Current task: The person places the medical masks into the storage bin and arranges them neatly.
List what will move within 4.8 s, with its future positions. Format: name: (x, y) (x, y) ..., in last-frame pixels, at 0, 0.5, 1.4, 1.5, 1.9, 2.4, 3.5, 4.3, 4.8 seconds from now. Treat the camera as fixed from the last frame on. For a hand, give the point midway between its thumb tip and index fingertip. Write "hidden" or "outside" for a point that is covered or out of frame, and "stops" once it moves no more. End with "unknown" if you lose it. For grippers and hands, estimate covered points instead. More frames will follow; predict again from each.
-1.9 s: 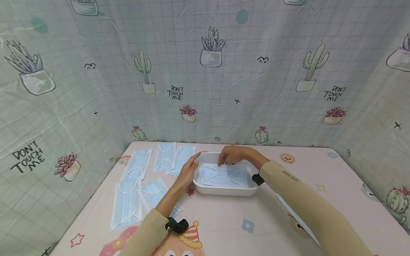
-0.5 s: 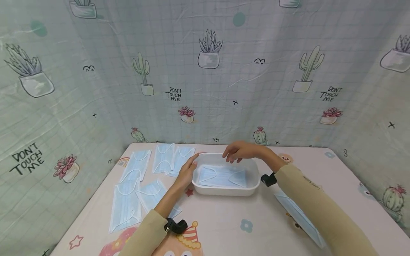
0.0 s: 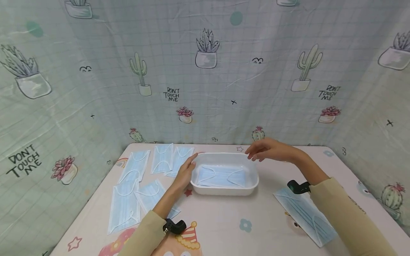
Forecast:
light blue medical mask: (306, 216) (306, 216) (306, 216) (306, 216) (306, 216) (306, 216) (302, 211) (298, 204) (295, 200)
right hand: (249, 156) (271, 167) (288, 177) (288, 178) (289, 181) (289, 184) (291, 180) (290, 177) (288, 178)

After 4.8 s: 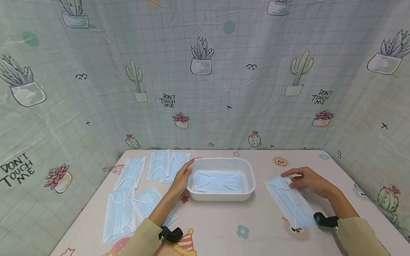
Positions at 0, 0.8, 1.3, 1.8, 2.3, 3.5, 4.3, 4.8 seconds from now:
light blue medical mask: (290, 201) (286, 191) (285, 188) (281, 184) (281, 183) (286, 175) (285, 172) (282, 172)
right hand: (284, 181) (284, 179) (282, 180) (284, 180) (282, 180) (285, 171) (284, 168) (282, 168)

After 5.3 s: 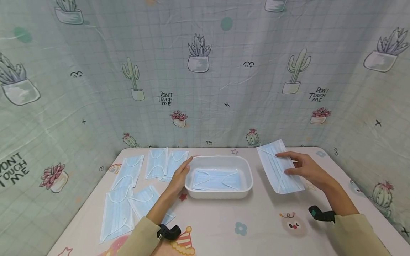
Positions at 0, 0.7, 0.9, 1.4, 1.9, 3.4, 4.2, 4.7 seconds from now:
light blue medical mask: (280, 167) (274, 163) (271, 161) (264, 158) (250, 156) (222, 172) (217, 178) (216, 178)
right hand: (279, 164) (274, 159) (272, 158) (265, 155) (250, 153) (221, 167) (215, 175) (213, 173)

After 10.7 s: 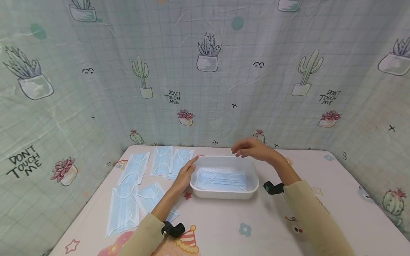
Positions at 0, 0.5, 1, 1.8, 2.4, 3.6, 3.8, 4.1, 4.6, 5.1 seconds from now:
right hand: (233, 153) (245, 150) (248, 152) (244, 156) stops

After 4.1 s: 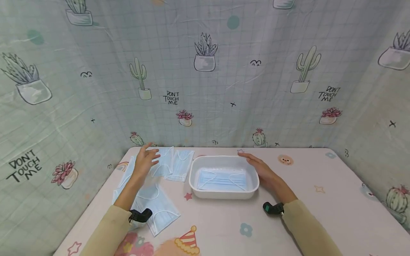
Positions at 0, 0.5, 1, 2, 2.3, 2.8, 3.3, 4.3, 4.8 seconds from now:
light blue medical mask: (130, 169) (130, 169) (136, 170) (132, 168) (131, 168) (131, 166) (130, 156) (156, 152) (167, 156)
left hand: (150, 146) (130, 151) (124, 163) (122, 165) (122, 163) (124, 163) (123, 150) (147, 146) (158, 149)

